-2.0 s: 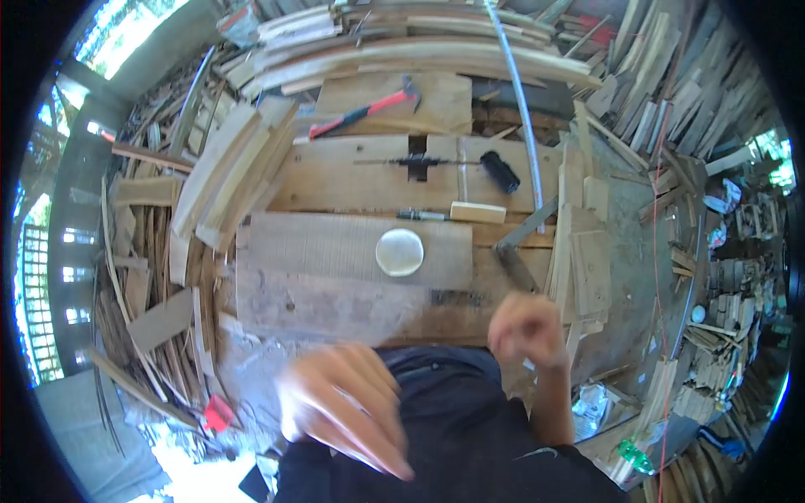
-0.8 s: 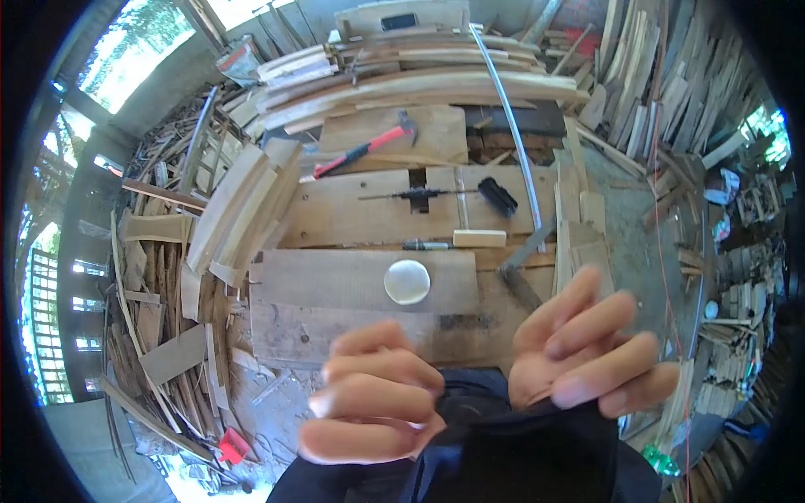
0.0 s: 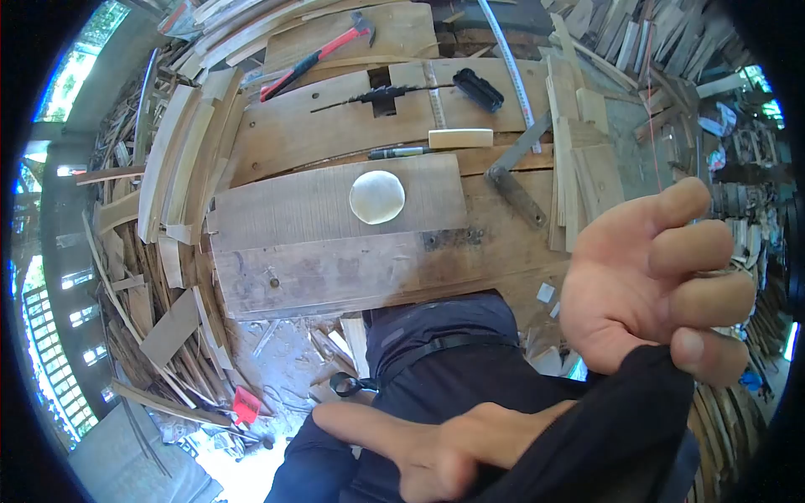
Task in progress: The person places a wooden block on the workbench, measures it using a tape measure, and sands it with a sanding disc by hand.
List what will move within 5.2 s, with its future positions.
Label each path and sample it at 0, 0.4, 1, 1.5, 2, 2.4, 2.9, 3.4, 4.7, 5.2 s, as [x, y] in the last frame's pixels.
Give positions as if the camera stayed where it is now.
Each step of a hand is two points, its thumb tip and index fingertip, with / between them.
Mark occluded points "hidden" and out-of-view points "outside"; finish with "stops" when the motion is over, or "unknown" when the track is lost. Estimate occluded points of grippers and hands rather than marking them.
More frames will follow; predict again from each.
left hand: outside outside outside/[473, 502] outside/[465, 497] outside/[509, 471] outside/[511, 474] outside/[528, 481] [233, 489]/outside unknown
right hand: [643, 425]/[670, 384] [674, 401]/[708, 301] [575, 357]/[604, 220] [549, 349]/[572, 185] [578, 366]/[631, 234] [574, 370]/[622, 267] [532, 385]/[589, 273] [554, 443]/[607, 343] unknown

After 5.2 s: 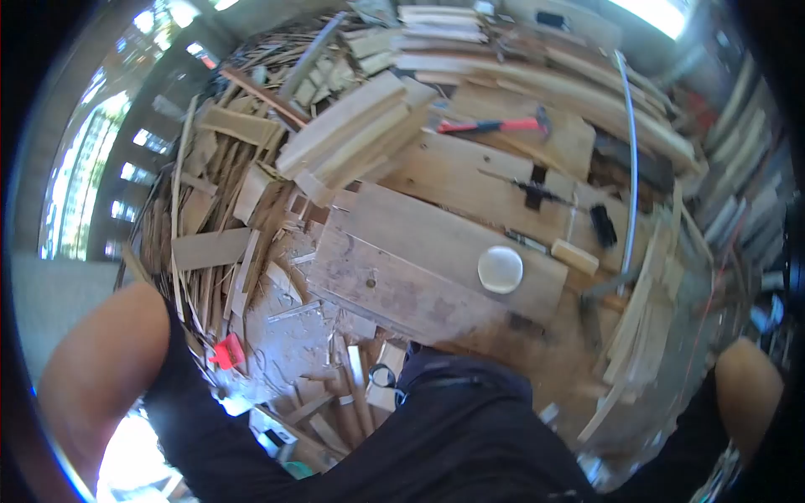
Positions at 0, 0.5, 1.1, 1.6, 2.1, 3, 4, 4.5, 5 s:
round pale sanding disc: [501, 269] [501, 269] [584, 248] stops
long flat wooden board: [453, 249] [453, 249] [453, 249] [452, 253] [371, 286] [239, 270] [229, 217] [247, 205] [247, 195]
left hand: [72, 294]/[37, 238] [438, 277]/[468, 208] [391, 223]/[369, 191] [369, 207]/[353, 209] [286, 273]/[281, 274] [194, 292]/[195, 299] [204, 234]/[205, 245] [226, 225]/[225, 234] [236, 239]/[236, 243]

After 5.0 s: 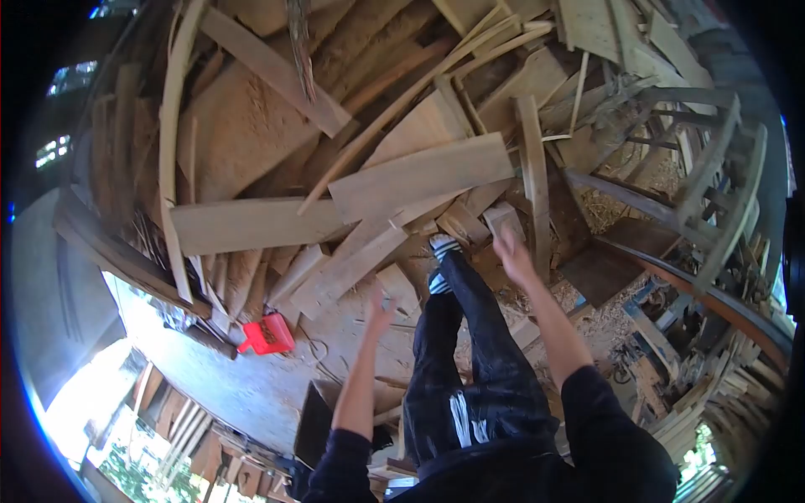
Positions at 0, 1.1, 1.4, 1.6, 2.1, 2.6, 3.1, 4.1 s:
left hand: [397, 294]/[377, 279] [427, 339]/[422, 321] [478, 367]/[470, 348] [534, 391]/[526, 376] [567, 475]/[577, 468] [584, 471]/[576, 460] [583, 468]/[575, 461] [595, 466]/[586, 457]
right hand: [494, 239]/[505, 225] [500, 456]/[502, 448] [479, 456]/[481, 447] [468, 456]/[469, 449] [497, 461]/[498, 457] [527, 470]/[527, 466] [542, 479]/[540, 475] [626, 479]/[634, 481]

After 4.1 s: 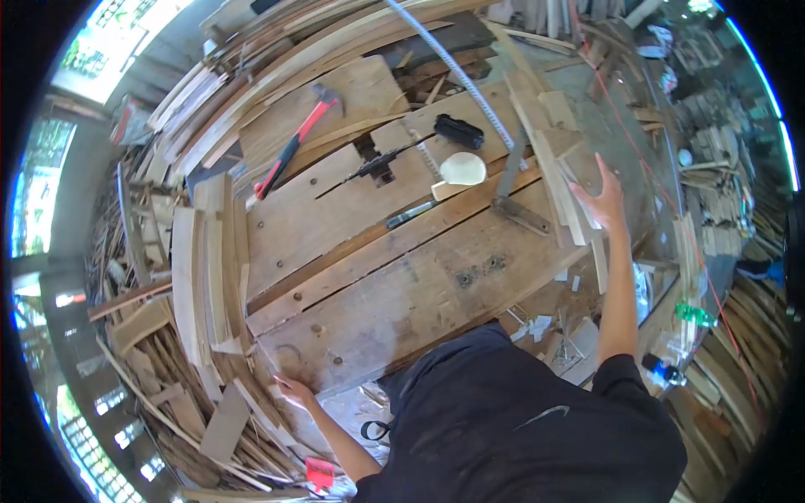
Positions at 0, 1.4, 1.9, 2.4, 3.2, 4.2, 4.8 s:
small rectangular wooden block: [584, 171] [584, 171] [408, 270] stops
long measuring tape strip: [455, 69] [437, 53] [466, 41] [517, 173] [523, 223] [514, 233] [517, 264]
left hand: [274, 371]/[276, 372] [340, 312]/[314, 303] [392, 270]/[365, 259] [472, 278]/[459, 270] [381, 299]/[374, 307] stops
right hand: [573, 185]/[600, 150] [490, 127]/[496, 118] [484, 97]/[484, 98] [479, 210]/[478, 208] [491, 226]/[490, 227] [466, 248]/[466, 245] [473, 253]/[475, 250]

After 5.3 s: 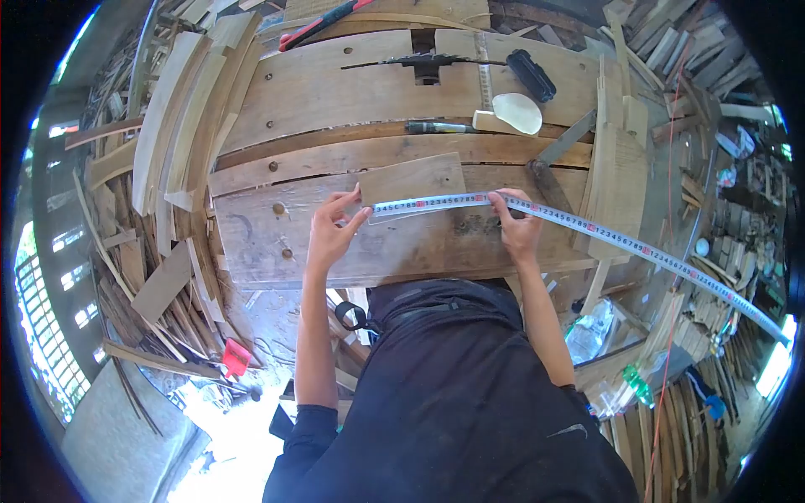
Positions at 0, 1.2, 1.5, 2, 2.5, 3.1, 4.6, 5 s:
long measuring tape strip: [579, 225] [562, 140] [537, 101] [570, 157] [579, 218] [578, 235] [576, 203] [573, 180]
left hand: [368, 211]/[360, 185] [378, 237]/[375, 239] [369, 231]/[364, 230] [349, 205]/[346, 206] [355, 174]/[349, 176] [366, 225]/[361, 226] [359, 210]/[353, 213] [359, 198]/[352, 199]
right hand: [492, 194]/[495, 193] [481, 150]/[485, 153] [474, 140]/[476, 142] [489, 183]/[487, 180] [481, 211]/[485, 206] [496, 207]/[496, 195] [491, 189]/[487, 180] [493, 167]/[488, 159]

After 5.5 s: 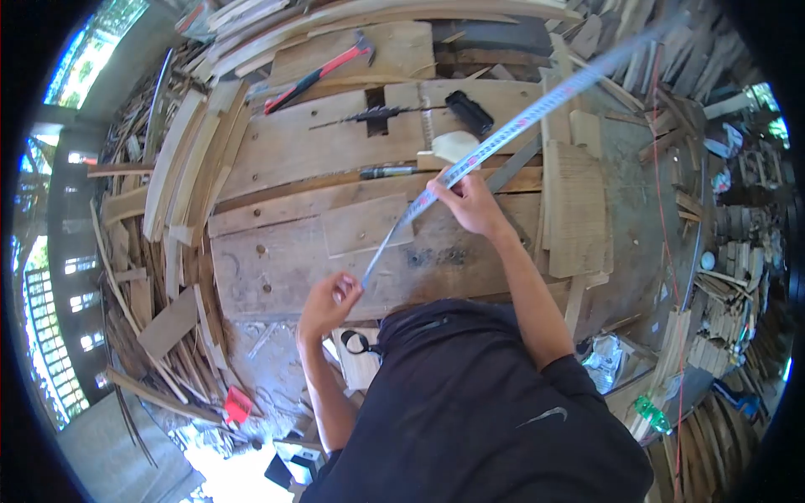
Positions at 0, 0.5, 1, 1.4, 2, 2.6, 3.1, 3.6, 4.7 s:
round pale sanding disc: [455, 147] [455, 147] [455, 147] [455, 147] [455, 146] [337, 224] [346, 212] [327, 226] [273, 243]
small rectangular wooden block: [367, 224] [367, 224] [367, 224] [367, 224] [347, 215] [345, 215] [314, 218] [305, 233] [304, 231]
long measuring tape strip: [503, 136] [518, 110] [502, 134] [520, 144] [471, 112] stops
left hand: [359, 288]/[354, 286] [471, 265]/[462, 261] [483, 324]/[471, 310] [376, 261]/[360, 215] [320, 247]/[301, 191] [315, 244]/[306, 187] [287, 248]/[275, 197] [279, 263]/[266, 213] [278, 263]/[265, 212]
right hand: [431, 184]/[433, 192] [471, 190]/[471, 171] [499, 241]/[488, 231] [515, 266]/[514, 259] [451, 167]/[453, 147] [324, 245]/[319, 218] [327, 229]/[322, 212] [302, 233]/[304, 214] [260, 263]/[256, 243]

